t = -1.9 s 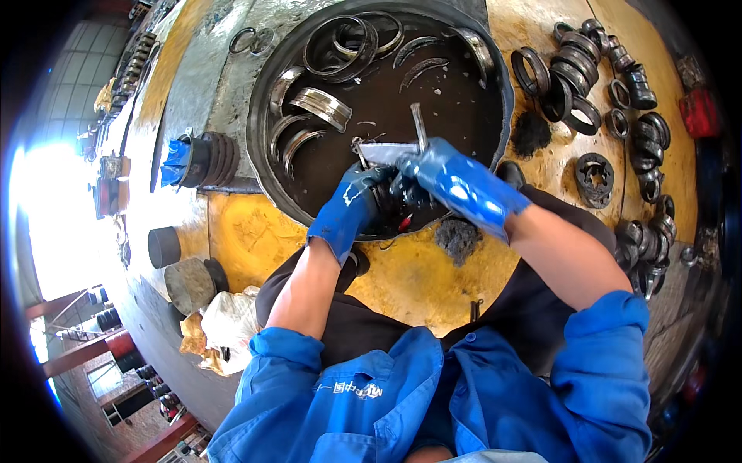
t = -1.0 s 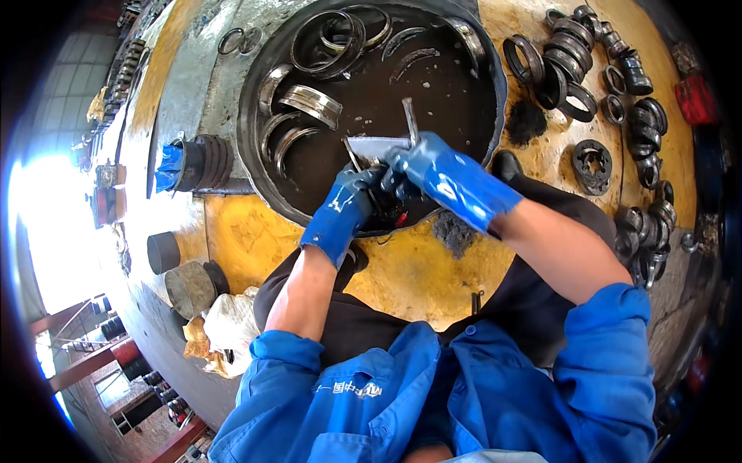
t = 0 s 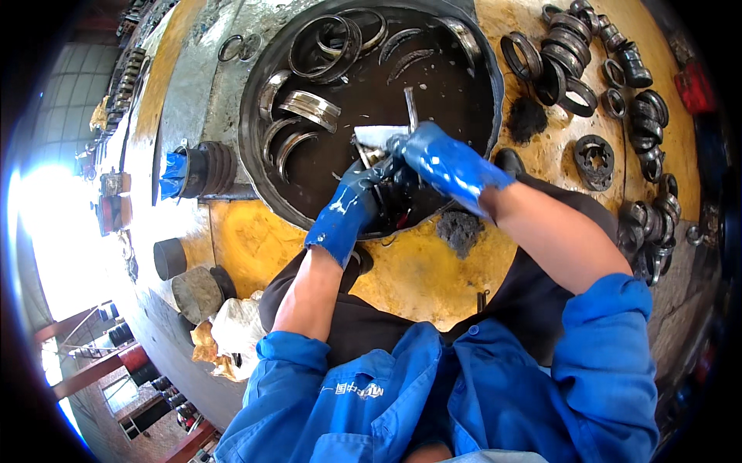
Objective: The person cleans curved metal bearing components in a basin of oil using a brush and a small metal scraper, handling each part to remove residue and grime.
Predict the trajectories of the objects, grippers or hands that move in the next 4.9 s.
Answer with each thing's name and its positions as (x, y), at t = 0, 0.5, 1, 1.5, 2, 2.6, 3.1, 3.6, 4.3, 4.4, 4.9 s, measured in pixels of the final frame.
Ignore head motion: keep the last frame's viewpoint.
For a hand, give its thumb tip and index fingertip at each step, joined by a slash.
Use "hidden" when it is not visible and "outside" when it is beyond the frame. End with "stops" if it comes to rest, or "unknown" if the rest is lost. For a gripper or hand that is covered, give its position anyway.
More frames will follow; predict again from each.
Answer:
large steel bearing ring: (373, 171) (369, 175) (375, 167) (376, 169) (366, 178) (371, 167) (380, 166) (413, 153) (393, 165) (391, 161) (383, 153)
metal scraper blade with cross rod: (395, 134) (395, 144) (397, 132) (399, 132) (396, 148) (390, 173) (390, 140) (422, 124) (419, 128) (429, 125) (431, 110)
left hand: (393, 160)/(395, 153) (383, 164)/(393, 158) (393, 174)/(396, 164) (392, 170)/(393, 159) (382, 164)/(389, 155) (388, 178)/(391, 165) (403, 178)/(406, 167) (437, 173)/(431, 164) (366, 154)/(342, 145) (363, 156)/(340, 149) (342, 159)/(362, 160)
right hand: (389, 141)/(387, 154) (386, 150)/(392, 166) (389, 142)/(393, 158) (389, 143)/(393, 163) (387, 151)/(390, 167) (418, 174)/(406, 164) (407, 144)/(401, 140) (410, 131)/(415, 136) (412, 143)/(421, 148) (419, 140)/(426, 145) (416, 125)/(414, 136)

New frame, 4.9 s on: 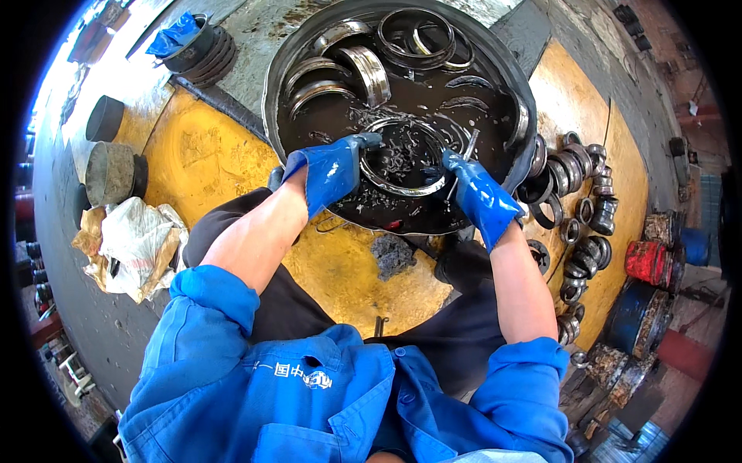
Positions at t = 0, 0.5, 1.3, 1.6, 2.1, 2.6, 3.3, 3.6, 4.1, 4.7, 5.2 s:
large steel bearing ring: (403, 156) (388, 145) (378, 152) (382, 153) (382, 159) (390, 157) (399, 131) (399, 134) stops
metal scraper blade with cross rod: (466, 153) (451, 164) (407, 183) (406, 174) (406, 165) (420, 141) (489, 139) (461, 132) (488, 139) (467, 124) (483, 130)
left hand: (368, 137)/(379, 149) (366, 118)/(376, 127) (364, 122)/(377, 124) (377, 135)/(387, 140) (379, 134)/(392, 138) (390, 134)/(395, 147) (360, 99)/(375, 111) (363, 99)/(377, 116) (370, 96)/(382, 119) stops
right hand: (447, 155)/(435, 160) (440, 176)/(438, 177) (427, 200)/(413, 180) (421, 185)/(407, 163) (420, 179)/(408, 157) (420, 153)/(417, 139) (481, 123)/(465, 112) (456, 131)/(443, 123) (479, 130)/(463, 119) (460, 129)/(450, 129) (470, 131)/(459, 131)

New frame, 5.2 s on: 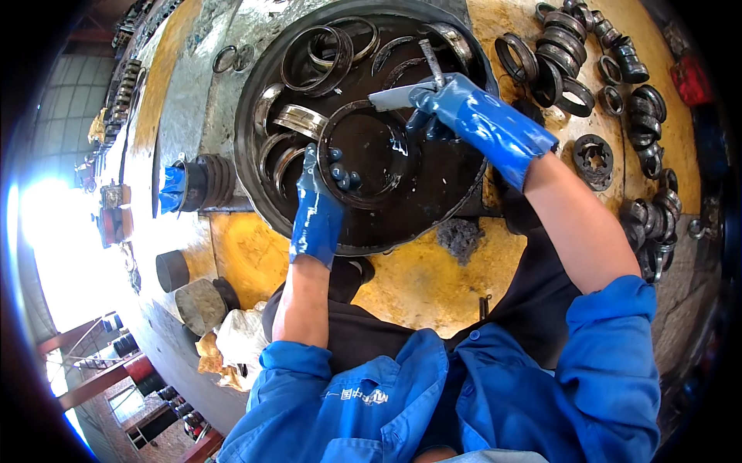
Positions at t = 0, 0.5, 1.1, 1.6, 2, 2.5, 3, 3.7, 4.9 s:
large steel bearing ring: (364, 154) (353, 152) (327, 130) (315, 129) (316, 123) (314, 129) (346, 158) (339, 152) (363, 166)
metal scraper blade with cross rod: (413, 94) (420, 121) (399, 143) (390, 149) (394, 149) (396, 134) (402, 121) (419, 112) (415, 120)
left hand: (313, 144)/(333, 155) (300, 143)/(318, 151) (282, 143)/(298, 147) (289, 175)/(306, 181) (293, 173)/(310, 179) (269, 154)/(285, 159) (298, 146)/(304, 158) (284, 143)/(299, 157) (313, 150)/(335, 158)
right hand: (400, 107)/(395, 113) (421, 121)/(421, 125) (400, 147)/(398, 153) (388, 161)/(384, 162) (392, 169)/(383, 165) (398, 152)/(388, 140) (428, 124)/(399, 109) (438, 132)/(433, 130) (413, 118)/(418, 132)

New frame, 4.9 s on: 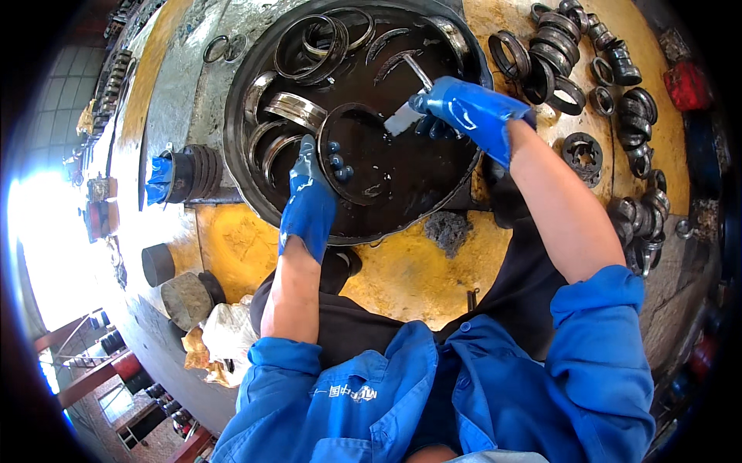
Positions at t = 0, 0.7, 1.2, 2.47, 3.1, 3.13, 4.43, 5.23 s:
large steel bearing ring: (357, 154) (356, 147) (360, 152) (357, 144) (359, 143) (359, 144) (341, 157) (346, 153)
metal scraper blade with cross rod: (413, 109) (378, 109) (359, 141) (366, 102) (368, 146) (361, 128) (488, 135) hidden
left hand: (307, 137)/(329, 145) (328, 126)/(350, 125) (344, 126)/(363, 123) (350, 121)/(360, 121) (344, 124)/(353, 120) (347, 122)/(357, 119) (330, 153)/(331, 147) (343, 152)/(346, 147)
right hand: (411, 107)/(414, 121) (383, 121)/(378, 106) (384, 146)/(362, 127) (381, 117)/(376, 107) (391, 154)/(362, 142) (389, 148)/(362, 133) (500, 131)/(487, 132) (523, 90)/(513, 96)

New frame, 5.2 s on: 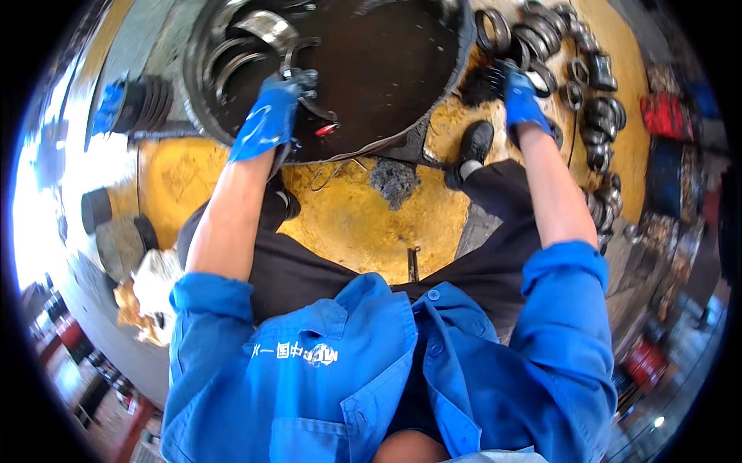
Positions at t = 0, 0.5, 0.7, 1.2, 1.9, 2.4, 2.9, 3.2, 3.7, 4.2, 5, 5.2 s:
large steel bearing ring: (311, 79) (317, 81) (325, 78) (333, 65) (346, 69) (331, 68) (328, 70) (326, 71) (336, 74) (337, 77) (350, 69) (346, 80)
red-handled brush: (326, 130) (326, 130) (326, 130) (326, 120) (340, 56) (352, 80) (353, 78) (351, 61) (357, 64) (363, 81) (370, 58) (354, 59)
left hand: (308, 76)/(312, 73) (319, 73)/(324, 82) (328, 63)/(331, 71) (335, 53)/(334, 63) (348, 68)/(330, 48) (334, 79)/(314, 60) (330, 79)/(320, 59) (335, 93)/(317, 75) (347, 67)/(341, 64) (339, 94)/(320, 76) (352, 92)/(330, 66) (356, 85)/(343, 65)
right hand: (504, 59)/(492, 63) (394, 87)/(386, 71) (387, 118)/(384, 105) (367, 119)/(371, 105) (368, 48)/(369, 56) (358, 89)/(359, 85) (360, 81)/(350, 72) (351, 76)/(357, 71) (347, 93)/(353, 93) (366, 91)/(357, 82) (356, 74)/(366, 74) (349, 84)/(350, 83)

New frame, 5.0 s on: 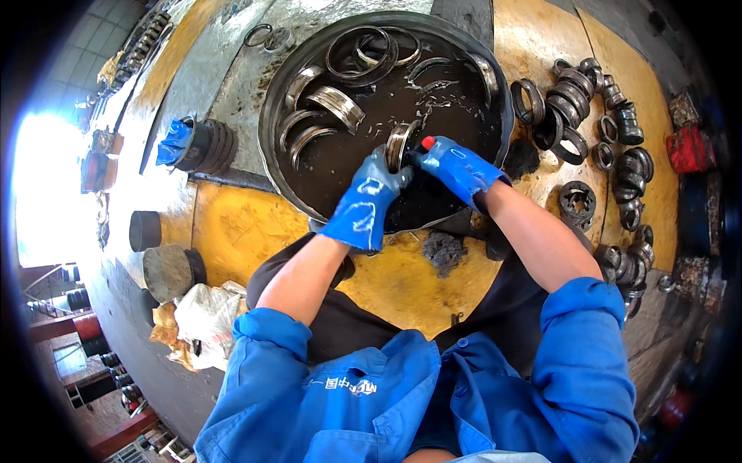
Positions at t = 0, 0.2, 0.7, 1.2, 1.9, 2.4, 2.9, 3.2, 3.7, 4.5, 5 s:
large steel bearing ring: (401, 150) (398, 161) (400, 161) (405, 168) (409, 183) (414, 183) (396, 158) (375, 159) (391, 165) (386, 189) (408, 149)
red-handled brush: (422, 148) (417, 155) (421, 163) (433, 130) (415, 138) (424, 118) (444, 176) (411, 157) (435, 189) (436, 156) (447, 116)
left hand: (404, 173)/(384, 147) (407, 167)/(395, 146) (402, 173)/(383, 150) (412, 182)/(399, 171) (422, 182)/(415, 168) (395, 150)/(415, 150) (358, 136)/(383, 126) (361, 132)/(376, 127) (368, 146)/(376, 145) (370, 175)/(380, 170) (396, 165)/(389, 150)
right hand: (407, 157)/(415, 156) (405, 169)/(404, 166) (415, 165)/(412, 154) (429, 121)/(437, 126) (432, 129)/(422, 122) (433, 117)/(435, 112) (431, 170)/(438, 170) (402, 156)/(403, 149) (422, 192)/(420, 186) (432, 160)/(432, 157) (443, 107)/(451, 120)

